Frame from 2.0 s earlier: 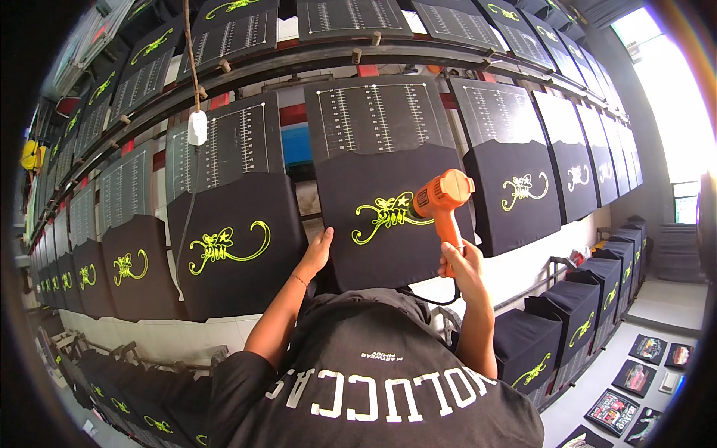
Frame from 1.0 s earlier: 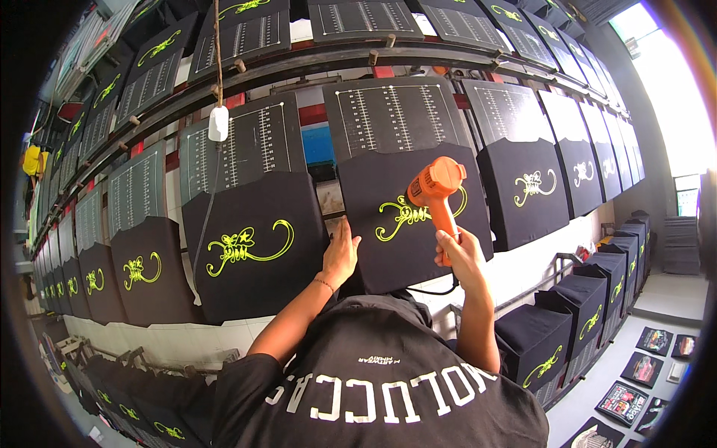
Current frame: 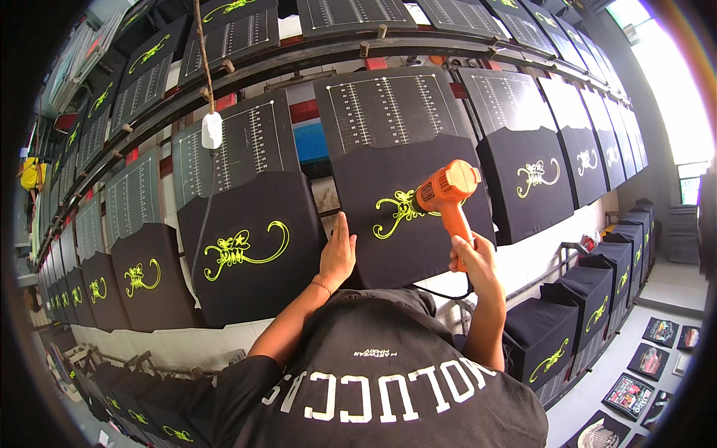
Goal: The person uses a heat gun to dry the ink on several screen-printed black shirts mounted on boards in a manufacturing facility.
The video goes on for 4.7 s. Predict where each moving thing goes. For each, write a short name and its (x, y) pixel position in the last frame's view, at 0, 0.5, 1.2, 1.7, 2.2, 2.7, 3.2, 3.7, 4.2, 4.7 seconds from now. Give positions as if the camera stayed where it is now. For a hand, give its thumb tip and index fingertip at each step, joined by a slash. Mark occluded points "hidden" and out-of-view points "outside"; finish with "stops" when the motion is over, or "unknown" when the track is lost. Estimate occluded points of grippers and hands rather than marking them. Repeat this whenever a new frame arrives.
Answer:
orange heat gun: (449, 196) (455, 209) (437, 203) (417, 190) (401, 196) (409, 190) (443, 201) (432, 208) (431, 205) (421, 215)
left hand: (355, 236)/(341, 213) (355, 236)/(341, 213) (353, 237)/(341, 212) (351, 238)/(343, 217) (344, 232)/(342, 218) (343, 232)/(341, 218) (345, 232)/(342, 217) (352, 241)/(343, 217) (360, 274)/(348, 236) unknown
right hand: (452, 236)/(451, 240) (456, 252)/(455, 255) (441, 247)/(441, 250) (424, 234)/(425, 236) (412, 241)/(415, 241) (418, 234)/(421, 235) (446, 244)/(447, 245) (433, 251)/(433, 253) (427, 249)/(428, 250) (422, 259)/(425, 263)

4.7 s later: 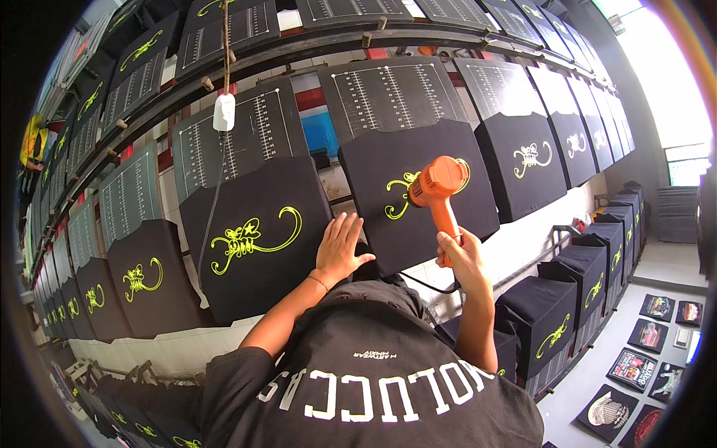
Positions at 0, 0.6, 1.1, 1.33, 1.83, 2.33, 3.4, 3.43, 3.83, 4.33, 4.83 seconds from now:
orange heat gun: (436, 192) (430, 205) (418, 207) (417, 201) (414, 196) (424, 206) (275, 203) (274, 204) (274, 206) (279, 200) (289, 198)
power cord with white plug: (224, 112) (224, 112) (224, 112) (224, 112) (224, 112) (230, 113) (70, 295) (70, 292) (89, 250) (97, 224) (89, 222)
right hand: (440, 232)/(441, 237) (435, 249)/(436, 251) (428, 252)/(428, 251) (425, 246)/(425, 244) (423, 239)/(424, 238) (435, 249)/(434, 249) (286, 245)/(296, 251) (285, 245)/(295, 251) (279, 250)/(291, 254) (285, 244)/(296, 247) (296, 244)/(307, 248)

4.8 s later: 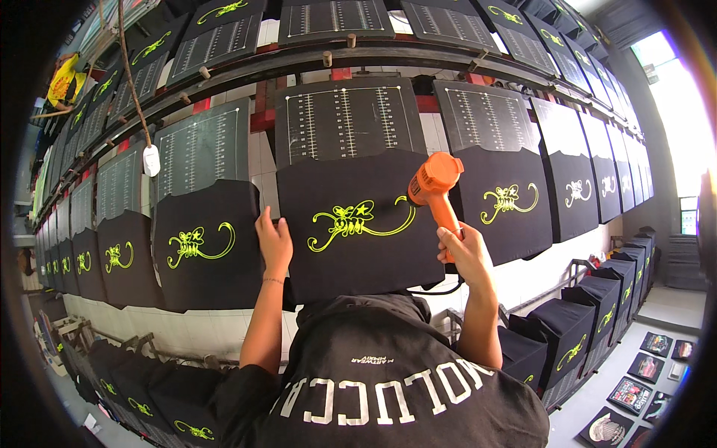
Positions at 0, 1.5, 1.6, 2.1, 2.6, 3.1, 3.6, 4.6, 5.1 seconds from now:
orange heat gun: (436, 187) (432, 222) (432, 224) (418, 230) (401, 229) (389, 222) (378, 217) (389, 188) (384, 194)
left hand: (278, 219)/(267, 208) (292, 229)/(286, 225) (292, 228)/(286, 223) (290, 207)/(286, 207) (289, 206)/(297, 212) stops
right hand: (440, 228)/(441, 234) (432, 262)/(431, 268) (429, 265)/(428, 270) (413, 272)/(415, 275) (402, 275)/(403, 277) (388, 269)/(391, 269) (383, 263)/(387, 263) (387, 232)/(392, 239) (384, 237)/(389, 243)

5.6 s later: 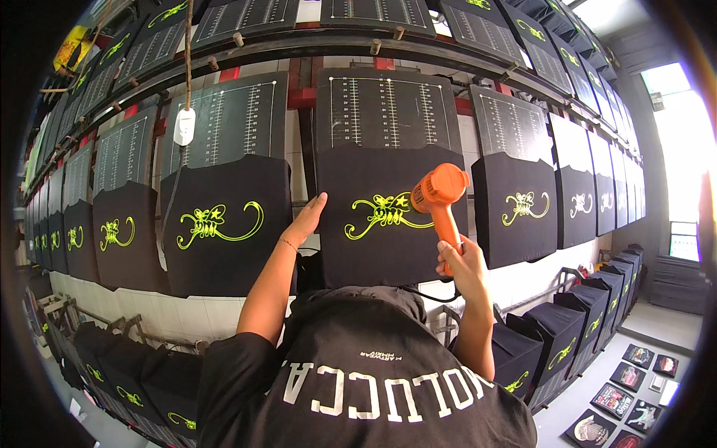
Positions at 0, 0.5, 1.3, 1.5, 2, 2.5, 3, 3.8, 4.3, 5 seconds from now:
orange heat gun: (439, 198) (424, 196) (405, 187) (399, 184) (416, 195) (429, 209) (422, 215) (405, 205) (392, 193) (372, 200)
left hand: (324, 194)/(320, 194) (318, 212)/(316, 192) (316, 206)/(319, 186) (315, 207)/(318, 186) (315, 206)/(317, 185) (314, 206)/(316, 186) (314, 206)/(316, 186) (316, 206)/(316, 186) (316, 209)/(316, 187) (319, 212)/(311, 186)
right hand: (439, 242)/(439, 244) (436, 237)/(434, 240) (410, 233)/(412, 236) (404, 230)/(407, 233) (419, 240)/(422, 246) (433, 254)/(432, 253) (430, 260)/(430, 260) (412, 253)/(414, 253) (399, 239)/(400, 240) (374, 247)/(378, 251)

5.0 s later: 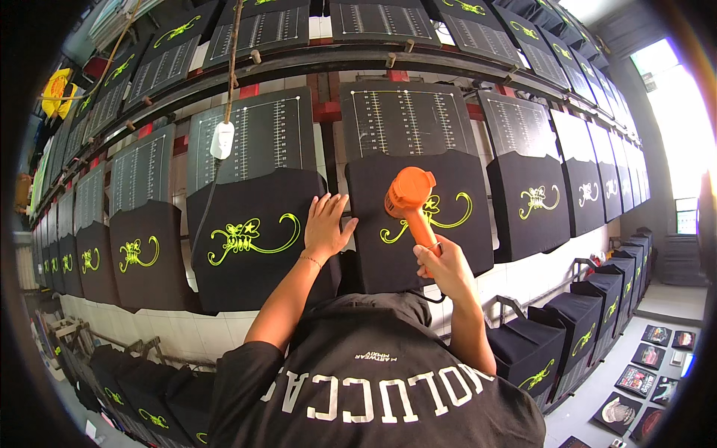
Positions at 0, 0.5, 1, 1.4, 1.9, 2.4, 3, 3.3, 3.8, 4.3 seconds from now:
orange heat gun: (411, 203) (409, 200) (430, 199) (454, 210) (457, 221) (435, 215) (431, 223) (424, 231) (414, 232) (408, 221)
left hand: (355, 220)/(345, 195) (355, 221)/(345, 198) (355, 221)/(347, 200) (355, 221)/(349, 202) (353, 220)/(348, 201) (353, 220)/(348, 201) (351, 219)/(349, 202) (350, 224)/(350, 210) (309, 280)/(307, 267) (288, 283)/(282, 274)
right hand: (417, 246)/(419, 250) (416, 244)/(418, 249) (432, 239)/(432, 244) (451, 248)/(450, 252) (460, 258)/(457, 263) (438, 258)/(436, 260) (437, 265)/(435, 268) (432, 276)/(431, 278) (424, 277)/(423, 278) (418, 267)/(418, 266)

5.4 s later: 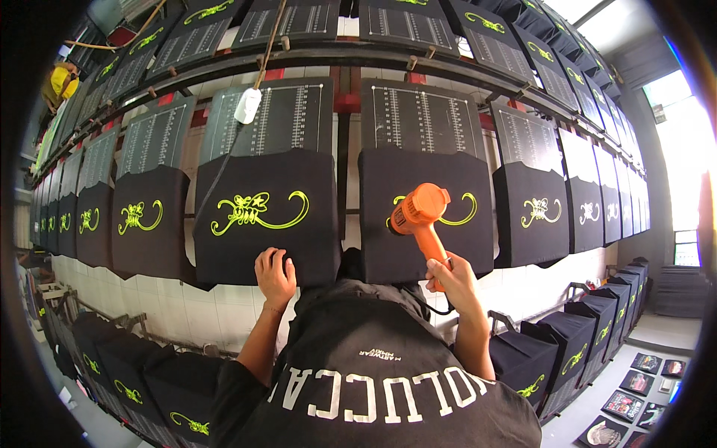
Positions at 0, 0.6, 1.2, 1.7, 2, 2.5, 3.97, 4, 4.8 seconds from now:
orange heat gun: (420, 218) (418, 224) (371, 217) (294, 181) (284, 177) (285, 182) (300, 186) (300, 187) (303, 206)
power cord with white plug: (248, 105) (247, 108) (64, 228) (44, 243) (77, 199) (100, 175) (98, 161) stops
left hand: (287, 259)/(282, 250) (217, 203)/(211, 198) (91, 286)/(89, 285) (67, 282)/(66, 283) (91, 249)/(91, 250) (107, 238)/(107, 239) (200, 206)/(202, 190) (200, 206)/(202, 189) (202, 213)/(201, 184)
right hand: (429, 260)/(428, 262) (422, 266)/(421, 269) (371, 265)/(366, 269) (292, 220)/(297, 227) (280, 217)/(287, 230) (277, 222)/(285, 234) (290, 225)/(296, 236) (291, 225)/(297, 237) (298, 248)/(303, 257)

